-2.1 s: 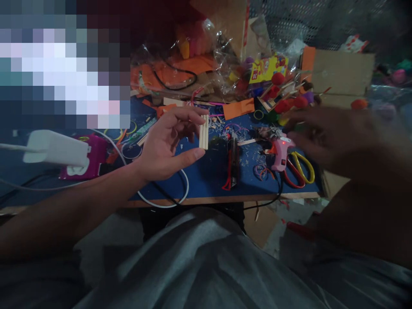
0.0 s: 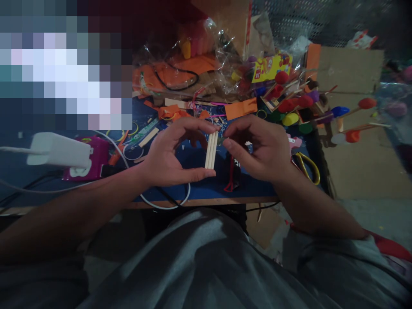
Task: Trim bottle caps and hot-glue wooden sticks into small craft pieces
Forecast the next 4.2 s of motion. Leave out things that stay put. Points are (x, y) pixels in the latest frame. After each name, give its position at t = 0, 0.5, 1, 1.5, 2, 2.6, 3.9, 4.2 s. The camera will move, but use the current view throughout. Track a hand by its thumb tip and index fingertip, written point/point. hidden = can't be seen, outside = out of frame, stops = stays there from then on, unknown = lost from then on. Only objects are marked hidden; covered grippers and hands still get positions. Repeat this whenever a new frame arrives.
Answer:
glued wooden stick piece: (211, 151) (210, 150) (201, 128) (196, 154) (150, 135) (145, 136) stops
red bottle cap: hidden hidden hidden hidden hidden hidden (251, 42) (203, 120)
left hand: (211, 184)/(214, 132) (212, 178)/(212, 130) (205, 148)/(205, 118) (200, 162)/(200, 142) (154, 143)/(151, 125) (209, 148)/(204, 147) (215, 136)/(217, 126) (195, 103)/(207, 117)

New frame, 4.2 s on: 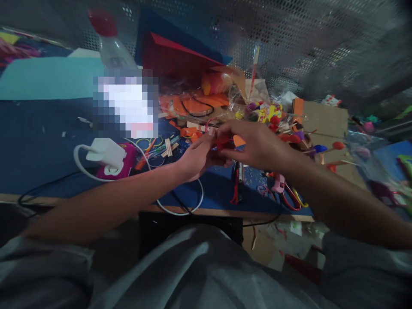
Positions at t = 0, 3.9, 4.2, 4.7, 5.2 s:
red bottle cap: (222, 142) (214, 162) (210, 155) (206, 146) (211, 148)
orange bottle cap: hidden (217, 151) (209, 142) (211, 146) (216, 153)
yellow bottle cap: hidden hidden (227, 150) (223, 159) hidden
yellow bottle cap: hidden hidden (242, 147) (228, 160) (229, 155)
left hand: (218, 129)/(224, 140) (217, 148)/(223, 149) (213, 144)/(213, 140) (212, 152)/(217, 143) (215, 159)/(223, 144)
right hand: (221, 151)/(218, 141) (241, 92)/(256, 101) (242, 148)/(236, 152) (225, 168)/(224, 160) (234, 161)/(224, 153)

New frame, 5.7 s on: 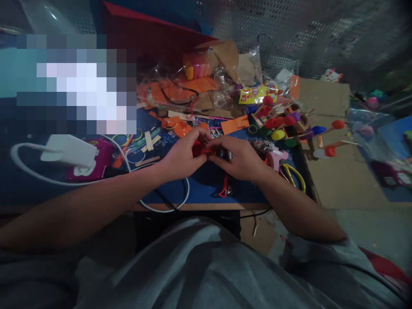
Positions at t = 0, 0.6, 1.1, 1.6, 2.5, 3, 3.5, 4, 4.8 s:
red bottle cap: (198, 149) (200, 146) (200, 143) (197, 142) (194, 137) (194, 137) (191, 134) (192, 134) (185, 130)
orange bottle cap: (207, 149) (241, 82) hidden hidden hidden hidden hidden hidden hidden
red bottle cap: hidden hidden hidden (234, 79) (242, 63) (213, 141) (207, 139) stops
red and black utility knife: (226, 183) (226, 183) (226, 183) (226, 183) (226, 183) (226, 183) (233, 167) (236, 134) (228, 138)
left hand: (205, 155)/(210, 142) (216, 155)/(211, 147) (207, 154)/(210, 144) (200, 153)/(208, 140) (196, 148)/(202, 132) (195, 143)/(202, 140) (199, 144)/(198, 131) (206, 142)/(198, 130) (208, 133)/(191, 126)
right hand: (209, 157)/(205, 150) (245, 85)/(230, 85) (222, 75)/(222, 68) (228, 83)/(230, 78) (236, 77)/(240, 62) (224, 143)/(221, 138) (232, 170)/(232, 156) (239, 146)/(234, 138) (226, 150)/(230, 148)

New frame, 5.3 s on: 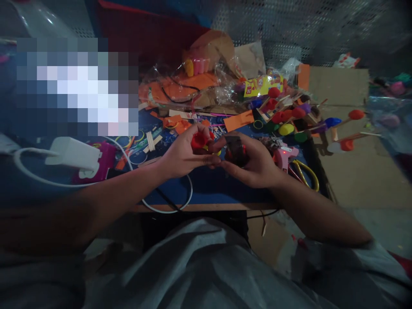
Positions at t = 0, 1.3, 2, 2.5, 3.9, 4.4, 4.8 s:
red bottle cap: (200, 139) (193, 130) (199, 125) (200, 124) (205, 136) (205, 139) (205, 140)
red and black utility knife: (236, 150) hidden (257, 127) (246, 141) (235, 169) stops
left hand: (225, 162)/(205, 141) (204, 140)/(197, 125) (206, 130)/(210, 120) (207, 131)/(210, 117) (213, 146)/(225, 126) (210, 151)/(218, 135) (219, 171)/(216, 137)

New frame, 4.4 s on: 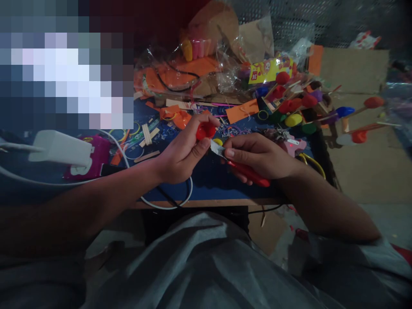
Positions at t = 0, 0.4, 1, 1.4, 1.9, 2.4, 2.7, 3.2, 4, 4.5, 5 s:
red bottle cap: (205, 131) (205, 133) (206, 135) (208, 136) (208, 136) (208, 143) (208, 139) (209, 143) (208, 143) (209, 139) (208, 138)
left hand: (211, 145)/(220, 126) (221, 167)/(217, 129) (221, 165)/(216, 133) (222, 160)/(219, 133) (224, 158)/(217, 130) (225, 164)/(217, 141) (225, 160)/(216, 133) (225, 167)/(217, 138) (227, 175)/(214, 146) (225, 162)/(216, 140) (226, 163)/(218, 130)

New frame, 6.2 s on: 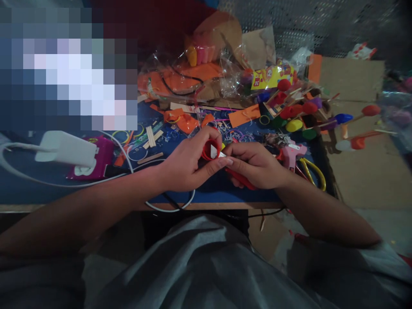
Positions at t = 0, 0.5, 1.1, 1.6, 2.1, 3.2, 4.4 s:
red and black utility knife: (234, 171) (236, 168) (233, 169) (233, 170) (233, 168) (232, 177) (243, 143)
left hand: (231, 165)/(219, 150) (228, 161)/(220, 140) (234, 169)/(216, 140) (232, 161)/(218, 147) (233, 167)/(217, 136) (236, 178)/(212, 157) (219, 156)/(216, 142)
right hand: (220, 162)/(229, 170) (222, 158)/(230, 166) (219, 163)/(227, 170) (216, 166)/(225, 169) (218, 158)/(228, 168) (218, 169)/(226, 177) (218, 165)/(222, 146)

